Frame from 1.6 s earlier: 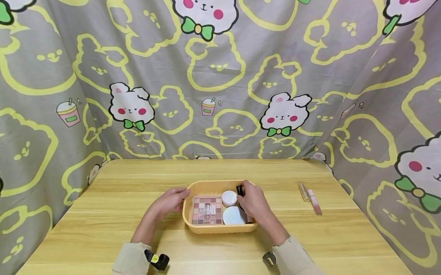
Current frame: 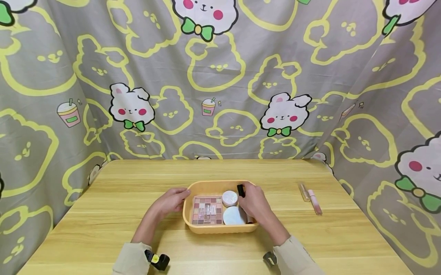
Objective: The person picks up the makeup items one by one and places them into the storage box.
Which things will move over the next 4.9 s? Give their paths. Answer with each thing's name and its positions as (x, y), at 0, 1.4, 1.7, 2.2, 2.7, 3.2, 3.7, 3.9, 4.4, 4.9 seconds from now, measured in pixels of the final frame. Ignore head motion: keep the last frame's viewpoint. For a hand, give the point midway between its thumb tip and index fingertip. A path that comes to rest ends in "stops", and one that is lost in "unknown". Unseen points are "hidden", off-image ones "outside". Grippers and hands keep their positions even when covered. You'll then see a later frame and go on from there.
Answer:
right hand: (241, 192) (245, 202) (244, 202) (245, 202) (244, 202) (244, 198) (254, 183) (260, 180) (270, 176) (277, 173)

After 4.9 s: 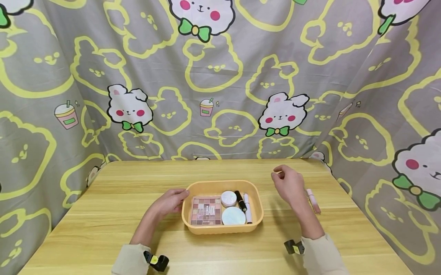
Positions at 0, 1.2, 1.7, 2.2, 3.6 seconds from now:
right hand: (275, 172) (295, 172) (302, 174) (308, 181) (315, 201)

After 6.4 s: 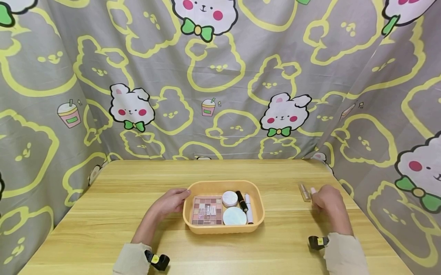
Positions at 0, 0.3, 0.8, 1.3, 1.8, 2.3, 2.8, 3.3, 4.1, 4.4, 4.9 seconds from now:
pink lip gloss tube: (316, 199) (315, 196) (309, 191) (301, 189) (290, 187) (283, 184) (273, 183) (263, 185) (246, 190) (240, 194) (233, 201)
right hand: (321, 203) (320, 202) (314, 199) (304, 192) (292, 190) (284, 187) (275, 186) (263, 187) (245, 192) (239, 198) (234, 205)

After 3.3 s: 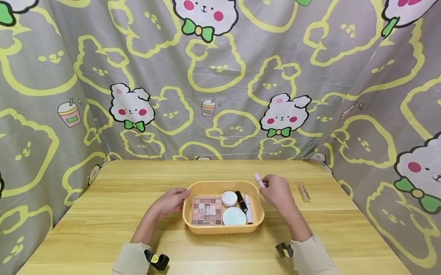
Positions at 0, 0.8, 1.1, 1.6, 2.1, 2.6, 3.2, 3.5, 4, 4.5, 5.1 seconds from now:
pink lip gloss tube: (263, 185) (246, 190) (240, 194) (233, 201) (229, 207) stops
right hand: (263, 187) (245, 192) (239, 198) (234, 205) (229, 211) (226, 210) (226, 209) (228, 209) (228, 206) (236, 199) (247, 189)

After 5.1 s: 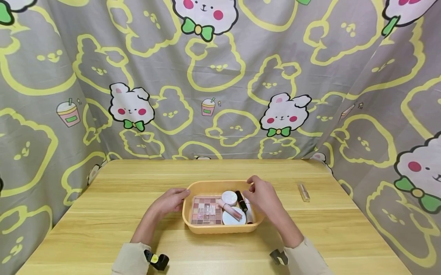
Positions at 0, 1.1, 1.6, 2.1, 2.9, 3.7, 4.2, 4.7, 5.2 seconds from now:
right hand: (246, 189) (278, 175) (293, 175) (302, 177) (307, 184) (306, 195) (306, 196) stops

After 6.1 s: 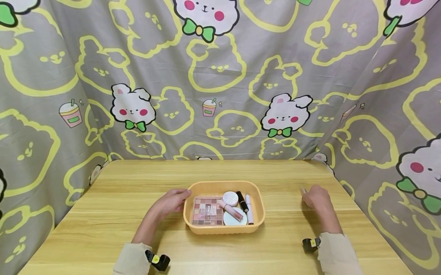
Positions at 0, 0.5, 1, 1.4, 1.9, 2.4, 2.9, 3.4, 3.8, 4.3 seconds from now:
gold lipstick tube: (306, 196) (306, 196) (306, 196) (306, 195) (305, 192) (304, 191) (302, 189) (299, 188) (295, 184) (291, 181)

